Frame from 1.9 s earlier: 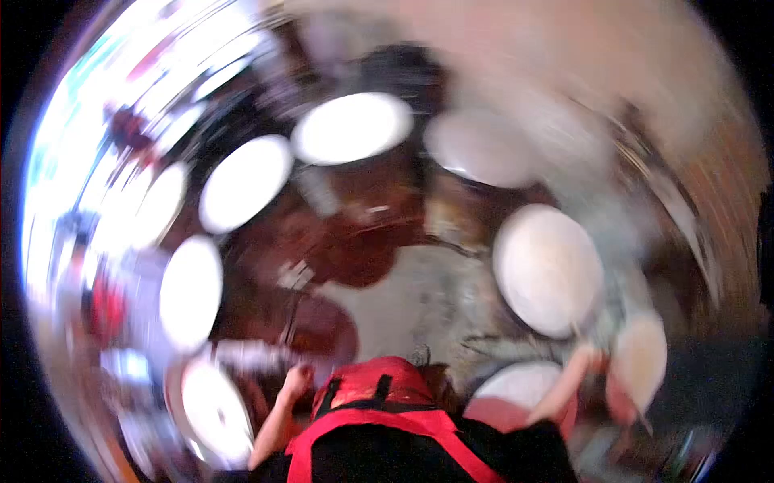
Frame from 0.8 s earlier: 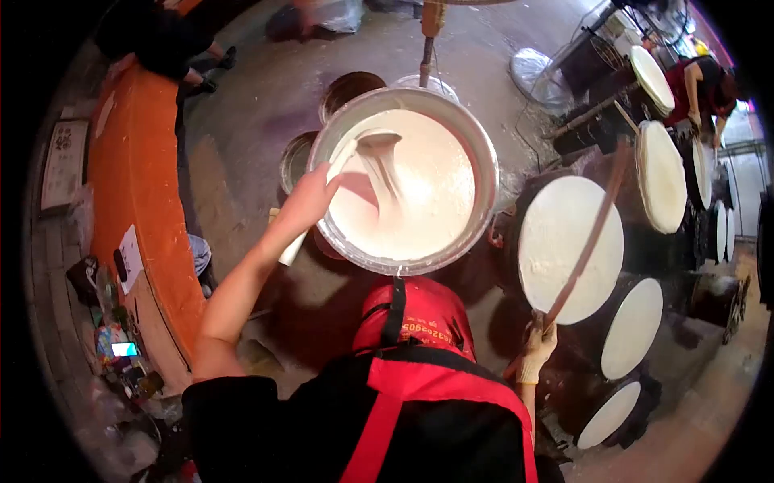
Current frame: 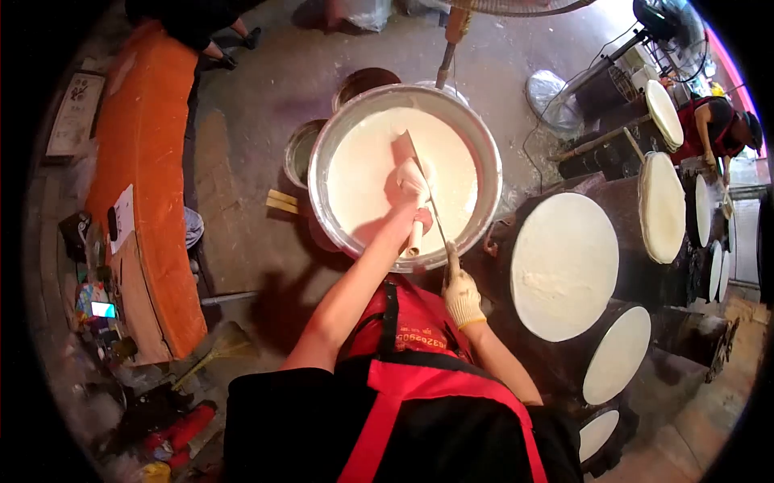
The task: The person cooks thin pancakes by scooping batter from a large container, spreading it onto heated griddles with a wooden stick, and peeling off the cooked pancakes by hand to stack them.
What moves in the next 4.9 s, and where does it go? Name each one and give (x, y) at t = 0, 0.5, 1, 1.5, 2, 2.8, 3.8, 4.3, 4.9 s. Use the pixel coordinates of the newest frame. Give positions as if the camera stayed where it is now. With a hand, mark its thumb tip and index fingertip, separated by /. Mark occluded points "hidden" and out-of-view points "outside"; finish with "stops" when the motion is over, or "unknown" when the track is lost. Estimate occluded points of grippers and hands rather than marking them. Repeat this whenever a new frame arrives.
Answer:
metal ladle with white handle: (414, 208) (465, 207) (472, 340) outside outside outside (583, 456) (575, 456) (561, 461)
long flat wooden stick: (435, 217) (514, 225) (550, 339) outside outside outside (532, 482) stops
left hand: (421, 199)/(424, 206) (461, 207)/(478, 214) (470, 340)/(461, 349) outside/(541, 481) outside outside (574, 458)/(575, 456) (564, 459)/(564, 458) (549, 465)/(548, 462)
right hand: (449, 278)/(454, 244) (522, 337)/(544, 313) (501, 403)/(526, 393) outside/(474, 482) outside outside (529, 482)/(530, 481) outside/(522, 482) outside

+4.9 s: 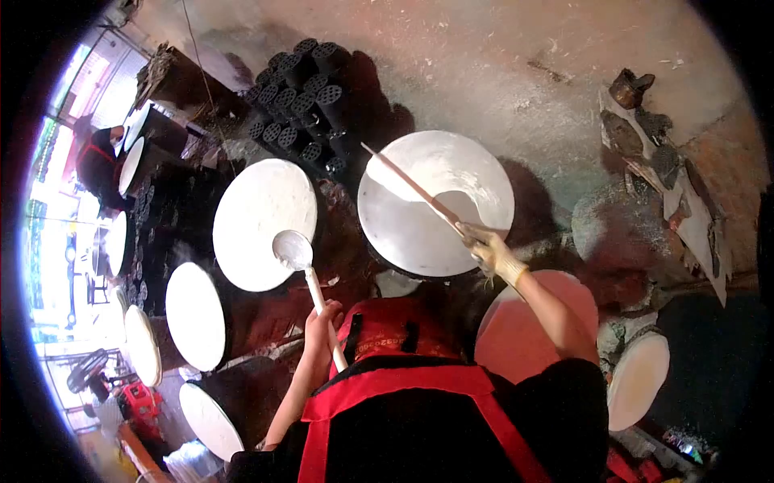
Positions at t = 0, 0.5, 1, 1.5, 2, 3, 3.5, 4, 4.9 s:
metal ladle with white handle: (313, 286) (321, 315) (302, 291) (242, 312) (252, 319) (325, 333) (319, 322) (320, 320) (316, 271)
long flat wooden stick: (433, 205) (434, 239) (431, 305) (357, 209) (380, 278) (484, 256) (435, 257) (456, 253) (455, 298)
left hand: (333, 305)/(335, 303) (340, 331)/(342, 330) (308, 316)/(311, 316) (253, 338)/(254, 322) (259, 347)/(262, 330) (341, 359)/(341, 353) (325, 341)/(324, 343) (322, 334)/(323, 334) (319, 281)/(319, 283)
right hand: (467, 247)/(460, 231) (479, 280)/(470, 265) (448, 371)/(451, 356) (347, 220)/(349, 215) (369, 283)/(371, 273) (481, 275)/(484, 265) (428, 277)/(437, 263) (452, 270)/(458, 260) (448, 315)/(448, 304)

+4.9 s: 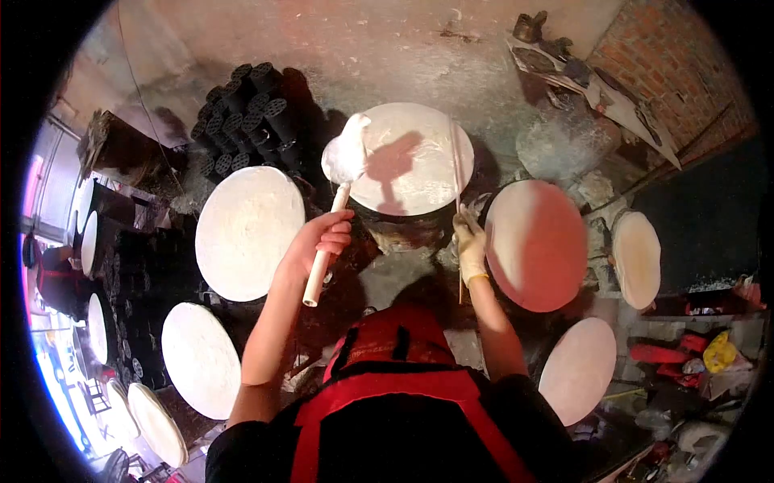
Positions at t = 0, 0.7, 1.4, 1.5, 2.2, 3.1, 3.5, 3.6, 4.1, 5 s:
metal ladle with white handle: (339, 205) (316, 293) (465, 310) (496, 301) (568, 275) (580, 232) (522, 214) (482, 234) (410, 268) (430, 347)
long flat wooden stick: (458, 208) (411, 205) (641, 194) (714, 226) (634, 306) (563, 307) (543, 312) (537, 308) (557, 300) (551, 260)
thin round pancake: (536, 245) (536, 245) (597, 222) (657, 236) (634, 259) stops
left hand: (344, 214)/(344, 216) (319, 300)/(316, 303) (460, 316)/(469, 314) (490, 307)/(498, 306) (567, 286)/(563, 281) (569, 235)/(573, 233) (523, 227)/(517, 233) (487, 247)/(477, 252) (422, 280)/(416, 283) (440, 345)/(444, 345)
right hand: (458, 225)/(454, 217) (421, 273)/(436, 253) (635, 201)/(632, 209) (701, 228)/(697, 226) (636, 302)/(635, 298) (530, 344)/(550, 334) (538, 312)/(546, 306) (531, 309)/(538, 304) (548, 309)/(554, 300) (561, 307)/(559, 291)

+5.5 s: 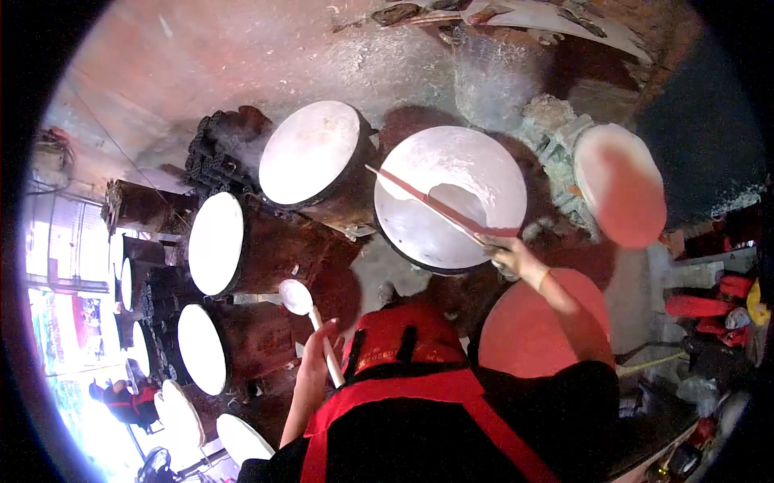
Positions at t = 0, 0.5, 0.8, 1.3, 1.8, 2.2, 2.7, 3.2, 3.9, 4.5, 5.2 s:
metal ladle with white handle: (317, 324) (318, 320) (305, 294) (249, 309) (252, 318) (271, 323) (310, 324) (328, 329) (304, 306) (303, 301) (360, 232)
long flat wooden stick: (440, 215) (474, 253) (429, 268) (360, 195) (396, 271) (378, 261) (434, 280) (491, 264) (448, 280) (405, 254) (405, 314)
left hand: (332, 324)/(335, 321) (331, 322)/(335, 319) (310, 305)/(320, 302) (258, 324)/(263, 319) (259, 330)/(267, 327) (278, 336)/(288, 332) (318, 340)/(327, 335) (338, 345)/(345, 341) (310, 318)/(314, 320) (307, 315)/(308, 315) (364, 239)/(366, 241)
right hand: (493, 253)/(482, 236) (498, 295)/(492, 286) (446, 321)/(449, 305) (343, 221)/(355, 209) (380, 286)/(393, 275) (380, 285)/(373, 283) (432, 319)/(433, 312) (484, 283)/(483, 278) (437, 287)/(451, 278) (399, 294)/(403, 279) (388, 335)/(403, 323)

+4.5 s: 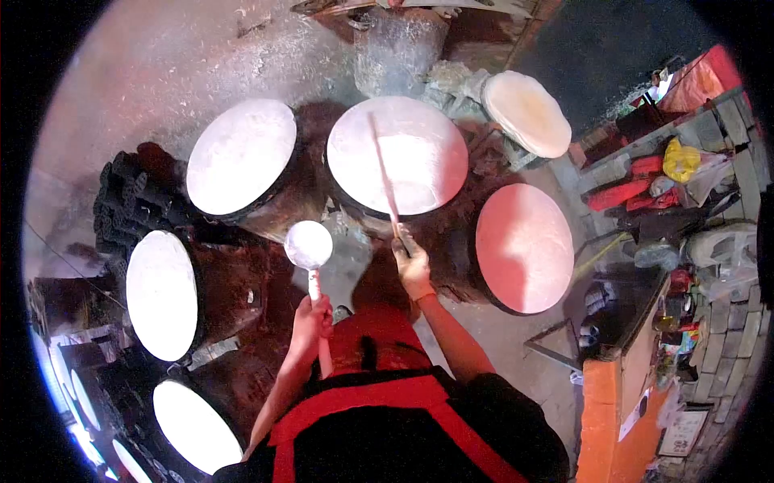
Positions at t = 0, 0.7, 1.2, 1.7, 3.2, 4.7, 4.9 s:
metal ladle with white handle: (314, 287) (346, 196) (338, 216) (316, 357) outside outside outside
long flat wooden stick: (392, 205) (422, 255) (433, 214) (382, 236) outside outside outside
left hand: (326, 299)/(326, 302) (351, 202)/(354, 204) (347, 215)/(348, 217) (318, 350)/(318, 355) outside outside outside
right hand: (399, 246)/(398, 230) (414, 283)/(422, 265) (433, 250)/(434, 237) (431, 281)/(426, 258) outside outside outside

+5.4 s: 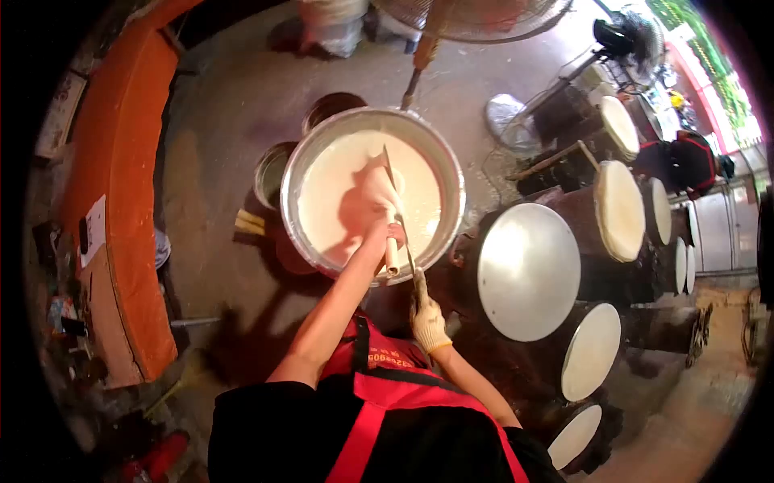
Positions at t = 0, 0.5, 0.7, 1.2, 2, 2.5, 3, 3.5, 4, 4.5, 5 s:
metal ladle with white handle: (386, 220) (403, 123) outside (388, 138) (572, 309) (652, 290) (463, 294) (416, 292) (420, 318) (430, 338) (423, 379)
long flat wooden stick: (408, 242) (451, 181) (509, 151) (499, 229) (575, 322) (563, 330) (549, 308) (542, 310) (548, 312) (569, 306) (553, 290)
left hand: (385, 208)/(390, 217) (388, 110)/(408, 124) outside (392, 130)/(393, 147) (565, 319)/(567, 305) (652, 295)/(646, 295) (468, 312)/(461, 313) (424, 308)/(417, 311) (433, 328)/(429, 330) (444, 345)/(443, 340) (437, 383)/(435, 374)
right hand: (413, 299)/(421, 272) (459, 302)/(477, 271) (501, 262)/(532, 235) (487, 321)/(506, 302) (549, 365)/(557, 354) (545, 352)/(555, 343) (536, 319)/(541, 310) (531, 326)/(536, 317) (540, 328)/(543, 320) (560, 327)/(562, 314) (554, 320)/(549, 309)

